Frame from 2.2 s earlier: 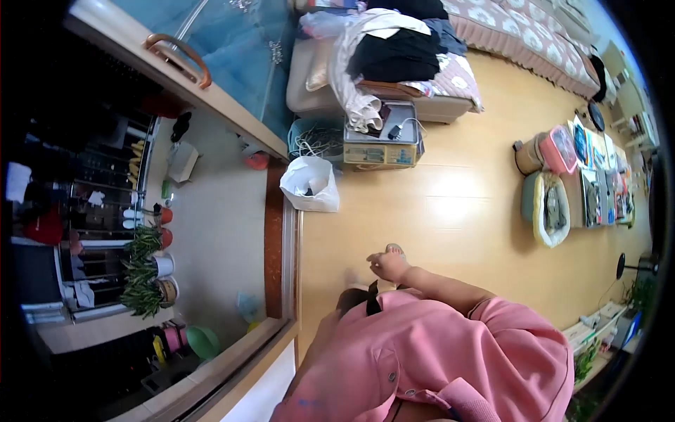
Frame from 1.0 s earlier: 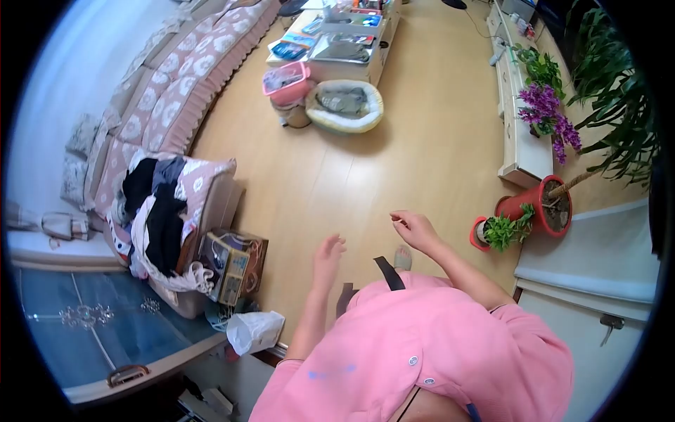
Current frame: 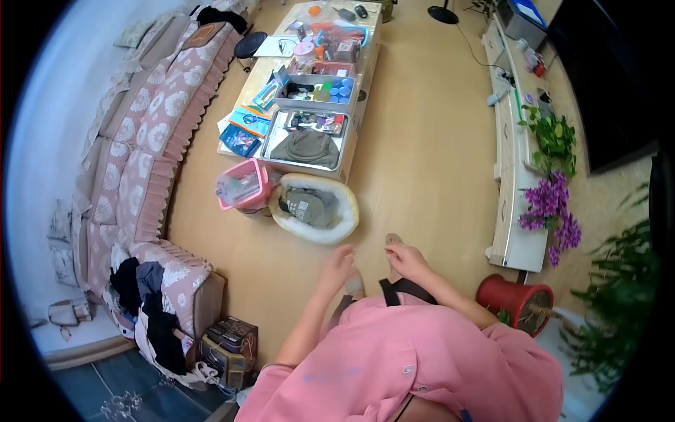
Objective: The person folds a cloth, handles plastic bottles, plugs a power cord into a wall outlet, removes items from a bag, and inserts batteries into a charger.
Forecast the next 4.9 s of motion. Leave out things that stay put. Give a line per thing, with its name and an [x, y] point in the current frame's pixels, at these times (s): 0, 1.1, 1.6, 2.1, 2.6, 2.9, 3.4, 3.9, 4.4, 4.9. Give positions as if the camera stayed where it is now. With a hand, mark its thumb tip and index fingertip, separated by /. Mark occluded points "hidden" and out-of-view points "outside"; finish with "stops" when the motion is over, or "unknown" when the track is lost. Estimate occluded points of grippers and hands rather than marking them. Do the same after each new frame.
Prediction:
left hand: [351, 256]/[352, 247] [253, 265]/[253, 257] [209, 276]/[207, 261] [189, 263]/[188, 251] [149, 208]/[150, 199] [143, 186]/[144, 178] [142, 135]/[144, 128] [153, 84]/[157, 80] [179, 44]/[182, 43] [202, 28]/[205, 27]
right hand: [391, 254]/[387, 248] [280, 241]/[279, 236] [239, 257]/[240, 252] [203, 238]/[204, 236] [166, 184]/[168, 183] [165, 167]/[168, 166] [159, 135]/[163, 134] [170, 79]/[172, 80] [190, 46]/[193, 46] [202, 40]/[206, 40]

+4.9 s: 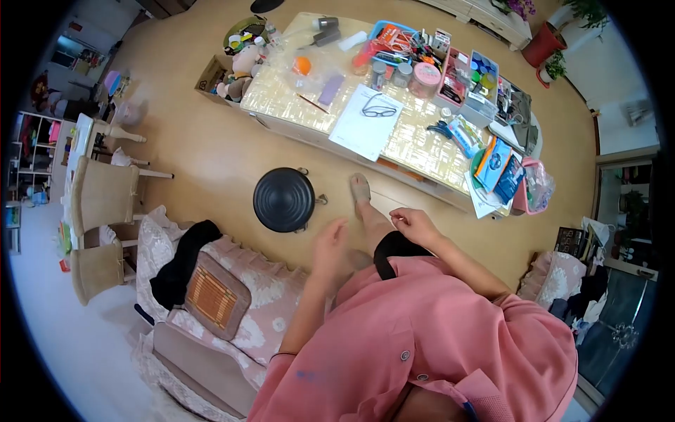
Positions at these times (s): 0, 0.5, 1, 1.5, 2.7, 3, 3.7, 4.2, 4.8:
clear plastic bottle with white cap and red label: hidden [263, 46] [263, 46] [263, 46] [263, 46] [263, 46] [221, 48] [183, 45] [147, 61]
uncapped clear plastic bottle with butterfly label: hidden [274, 35] [274, 35] [274, 35] [274, 35] [274, 35] [269, 36] [213, 41] [165, 67]
left hand: [345, 230]/[345, 221] [301, 144]/[302, 137] [297, 94]/[299, 88] [266, 68]/[270, 63] [203, 68]/[207, 63] [249, 47]/[253, 33] [221, 40]/[228, 41] [182, 42]/[190, 39] [143, 65]/[156, 52]
right hand: [395, 221]/[393, 215] [352, 128]/[350, 128] [348, 89]/[346, 88] [315, 68]/[316, 68] [261, 26]/[264, 21] [269, 30]/[263, 19] [272, 17]/[288, 21] [213, 17]/[229, 12] [164, 44]/[170, 44]

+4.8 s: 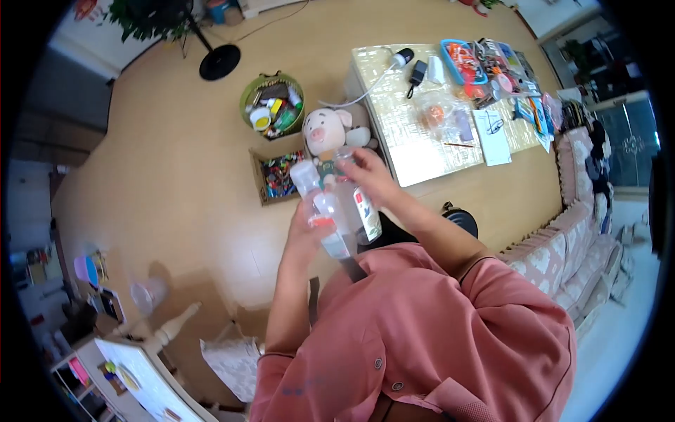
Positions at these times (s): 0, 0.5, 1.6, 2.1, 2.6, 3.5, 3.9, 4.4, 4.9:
clear plastic bottle with white cap and red label: [325, 215] [275, 211] [140, 234] [163, 221] [184, 207] [204, 186] [232, 164] [249, 193] [360, 138]
uncapped clear plastic bottle with butterfly label: [359, 203] [297, 187] [181, 210] [194, 196] [226, 194] [193, 205] [186, 190] [187, 191] [231, 158]
left hand: [334, 227]/[320, 187] [279, 223]/[273, 181] [141, 237]/[142, 204] [163, 222]/[160, 193] [190, 213]/[186, 183] [181, 189]/[178, 173] [180, 185]/[178, 167] [172, 181]/[178, 165] [231, 150]/[225, 129]
right hand: [341, 163]/[337, 156] [290, 193]/[282, 179] [173, 210]/[181, 215] [180, 194]/[200, 205] [218, 209]/[219, 178] [204, 205]/[202, 186] [228, 190]/[226, 162] [240, 223]/[255, 168] [358, 148]/[365, 131]

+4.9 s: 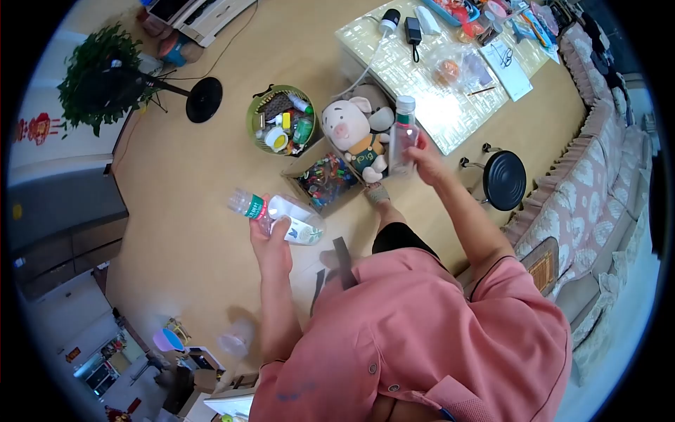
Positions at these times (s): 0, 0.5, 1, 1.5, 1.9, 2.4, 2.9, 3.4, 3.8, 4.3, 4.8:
clear plastic bottle with white cap and red label: [403, 139] [428, 83] [424, 77] [424, 77] [424, 77] [424, 77] hidden hidden hidden hidden hidden
uncapped clear plastic bottle with butterfly label: [285, 219] [334, 163] [330, 164] [310, 182] [258, 271] [205, 309] [150, 299] [124, 304] [111, 299] [100, 304] [100, 308]
left hand: [286, 219]/[265, 196] [327, 158]/[318, 150] [327, 161]/[313, 152] [319, 213]/[302, 194] [273, 286]/[268, 280] [205, 311]/[199, 299] [147, 300]/[148, 298] [117, 302]/[118, 298] [105, 298]/[107, 297] [96, 309]/[98, 304] [99, 312]/[99, 308]
right hand: [406, 152]/[404, 128] [420, 92]/[432, 80] [420, 98]/[431, 91] [330, 202]/[324, 194] [269, 289]/[269, 284] [204, 310]/[206, 302] [143, 293]/[148, 289] [121, 299]/[124, 294] [109, 296]/[111, 292] [101, 301]/[102, 301] [101, 306]/[103, 304]

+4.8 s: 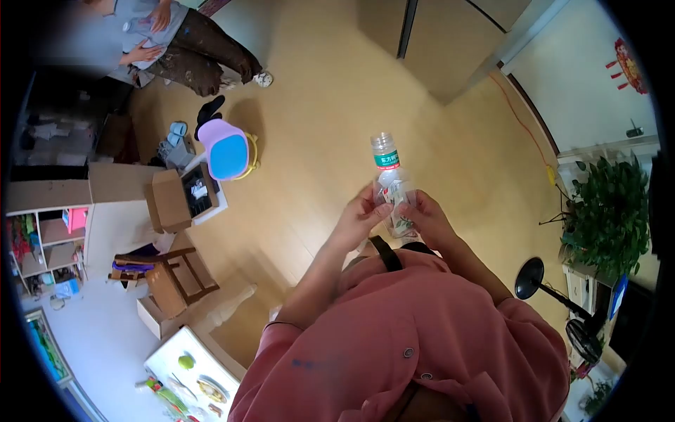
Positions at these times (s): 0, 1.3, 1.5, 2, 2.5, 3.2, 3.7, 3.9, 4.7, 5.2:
uncapped clear plastic bottle with butterfly label: [394, 194] [379, 53] [385, 53] [390, 46] [300, 17] outside [159, 12] [143, 17] [98, 61] [87, 109]
left hand: [390, 206]/[390, 182] [391, 74]/[389, 81] [394, 70]/[391, 74] [393, 56]/[390, 56] [305, 18]/[297, 20] outside/[195, 1] [159, 10]/[151, 17] [145, 16]/[145, 22] [104, 69]/[102, 71] [93, 113]/[91, 122]
right hand: [403, 205]/[399, 199] [388, 59]/[392, 61] [396, 54]/[401, 55] [407, 47]/[400, 46] [313, 16]/[312, 16] outside [162, 8]/[163, 9] [143, 12]/[143, 13] [94, 60]/[91, 61] [85, 107]/[87, 107]

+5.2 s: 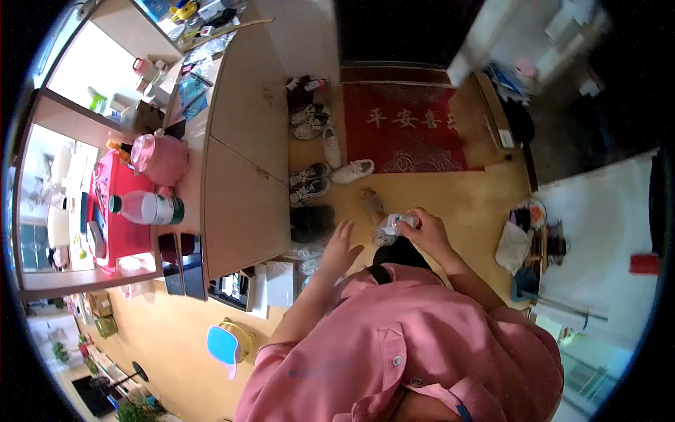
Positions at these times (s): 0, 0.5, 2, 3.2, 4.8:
uncapped clear plastic bottle with butterfly label: [392, 227] [314, 192] hidden [291, 88] [294, 91]
left hand: [361, 248]/[352, 222] [321, 193]/[313, 188] [372, 200]/[372, 192] [294, 91]/[292, 87] [295, 94]/[291, 90]
right hand: [399, 225]/[408, 213] [299, 90]/[301, 81] [441, 210]/[439, 210] [338, 103]/[339, 103] [305, 97]/[308, 97]

